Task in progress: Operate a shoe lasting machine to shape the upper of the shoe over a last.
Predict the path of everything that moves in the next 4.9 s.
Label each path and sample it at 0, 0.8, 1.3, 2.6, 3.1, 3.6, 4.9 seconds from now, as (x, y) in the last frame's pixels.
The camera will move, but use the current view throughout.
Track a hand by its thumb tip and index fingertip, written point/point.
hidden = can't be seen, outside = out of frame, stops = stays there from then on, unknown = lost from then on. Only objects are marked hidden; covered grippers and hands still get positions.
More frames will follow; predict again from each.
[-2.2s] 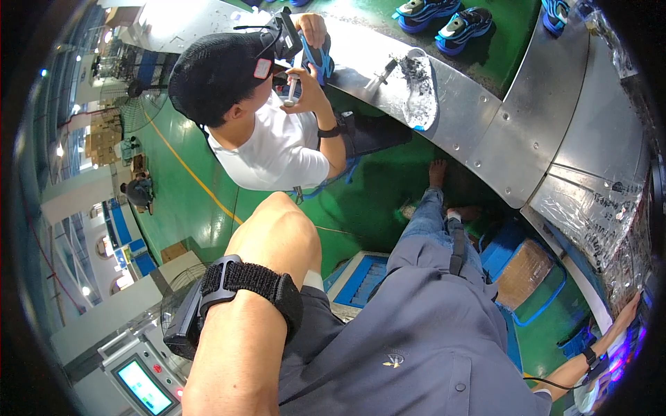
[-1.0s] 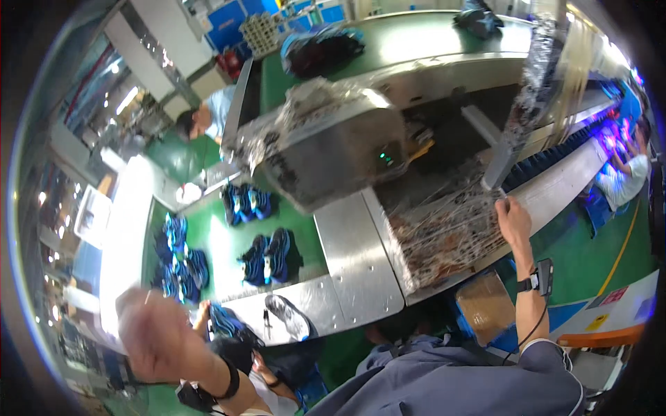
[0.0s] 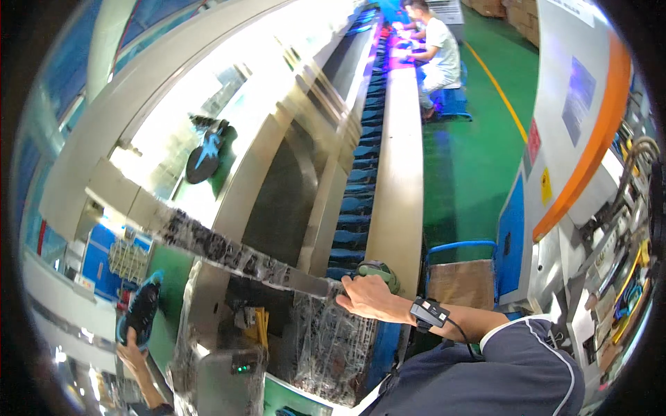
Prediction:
black and blue sneaker: (140, 310) (337, 325) (321, 330) (325, 341) (307, 339) (341, 379) hidden
left hand: (127, 327)/(128, 336) (322, 356)/(286, 354) (336, 348)/(288, 353) (338, 357)/(292, 355) (347, 365)/(329, 355) (318, 386)/(306, 359) (621, 294)/(618, 294)
right hand: (341, 296)/(351, 283) (346, 321)/(334, 298) (320, 320)/(283, 287) (328, 324)/(286, 317) (316, 336)/(292, 311) (356, 381)/(357, 347) unknown

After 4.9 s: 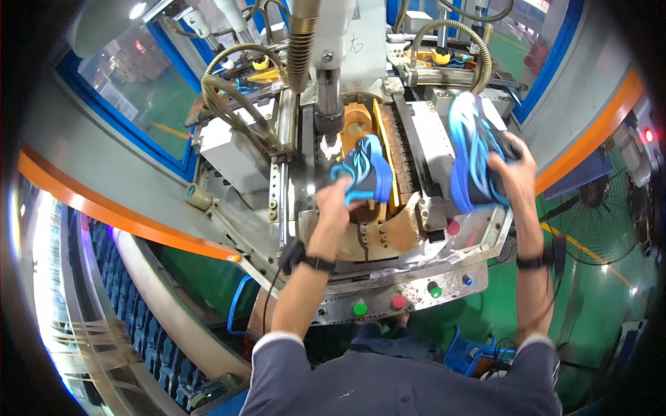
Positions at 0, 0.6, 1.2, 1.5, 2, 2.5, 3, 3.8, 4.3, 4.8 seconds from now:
black and blue sneaker: (479, 154) (363, 165) (356, 179) (356, 179) (356, 179) (356, 179) (356, 179) (356, 179) hidden hidden
black and blue sneaker: (364, 172) (270, 372) outside outside outside hidden hidden hidden hidden hidden
black and blue sneaker: hidden hidden hidden hidden hidden hidden hidden (405, 293) (516, 206) (397, 149)
black and blue sneaker: hidden hidden hidden hidden hidden hidden hidden (471, 185) (397, 141) (363, 223)
left hand: (349, 179)/(351, 179) (279, 410)/(273, 405) outside outside outside outside outside (397, 347)/(366, 297) (404, 158)/(387, 159) (337, 264)/(340, 257)
right hand: (493, 156)/(504, 133) (355, 149)/(368, 127) (345, 286)/(335, 286) (269, 311)/(264, 307) unknown

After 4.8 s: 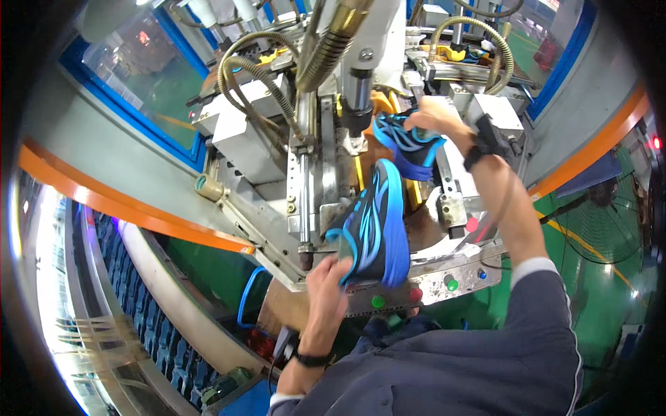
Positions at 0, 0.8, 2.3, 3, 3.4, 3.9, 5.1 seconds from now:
black and blue sneaker: (408, 144) (380, 157) hidden hidden hidden hidden hidden
black and blue sneaker: (375, 227) (343, 396) outside stops
black and blue sneaker: hidden hidden hidden hidden outside (361, 331) (380, 149)
black and blue sneaker: hidden hidden hidden hidden hidden (443, 220) (322, 283)
left hand: (346, 264)/(349, 255) (357, 408)/(355, 405) outside outside outside (362, 373)/(331, 329) (301, 330)/(302, 315)
right hand: (412, 129)/(422, 115) (362, 287)/(353, 284) unknown

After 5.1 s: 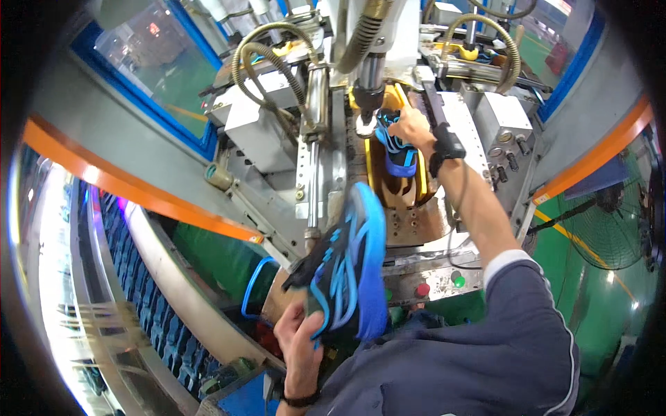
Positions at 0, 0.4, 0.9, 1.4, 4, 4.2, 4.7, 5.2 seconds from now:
black and blue sneaker: (346, 265) (295, 367) outside outside hidden hidden hidden hidden
black and blue sneaker: hidden hidden hidden hidden (480, 226) (521, 220) (444, 136) (384, 154)
black and blue sneaker: hidden hidden hidden hidden (423, 163) (396, 148) (373, 200) (283, 364)
left hand: (316, 317)/(317, 302) (305, 398)/(298, 393) outside outside (409, 221)/(388, 203) (400, 158)/(379, 157) (348, 220)/(348, 214) (290, 395)/(285, 386)
right hand: (394, 131)/(405, 119) (382, 201)/(381, 185) (364, 281)/(356, 279) outside (492, 245)/(502, 220) (531, 239)/(544, 215) (451, 125)/(462, 105) (379, 150)/(385, 126)

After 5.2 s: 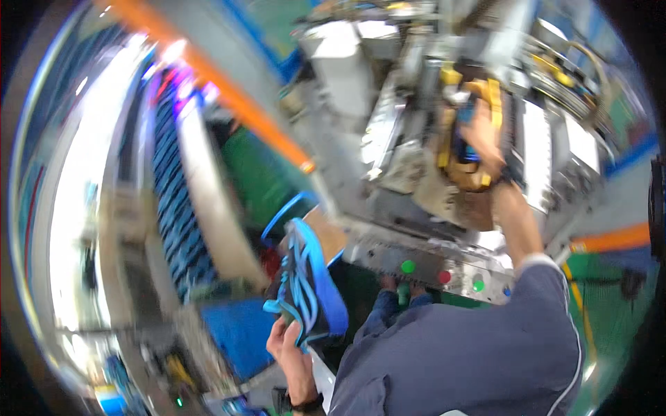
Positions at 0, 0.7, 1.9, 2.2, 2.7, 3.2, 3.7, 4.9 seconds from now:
black and blue sneaker: (307, 286) (306, 384) outside stops
black and blue sneaker: hidden hidden (104, 338) (109, 352) (114, 396) (365, 299) (580, 246) (471, 131)
black and blue sneaker: hidden hidden hidden hidden hidden (554, 202) (501, 135) (308, 313)
left hand: (296, 323)/(293, 312) (316, 393)/(318, 390) outside (297, 411)/outside (186, 404)/(170, 372) (353, 311)/(344, 267) (492, 145)/(470, 131) (305, 345)/(303, 336)
right hand: (467, 125)/(479, 106) (381, 224)/(374, 218) (110, 337)/(91, 328) (115, 343)/(97, 344) (132, 400)/(102, 351) (377, 302)/(399, 251) (572, 268)/(590, 253) (439, 197)/(436, 188)

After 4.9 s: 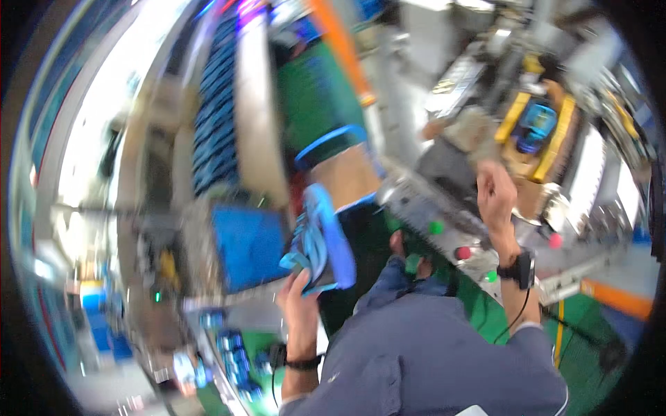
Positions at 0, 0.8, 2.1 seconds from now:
black and blue sneaker: (114, 302) (114, 302) (96, 266)
black and blue sneaker: (319, 241) (267, 337) (231, 352)
left hand: (304, 275)/(305, 266) (269, 343)/(273, 344) (244, 328)/(245, 322)
right hand: (484, 174)/(485, 164) (267, 156)/(262, 151) (99, 275)/(87, 265)

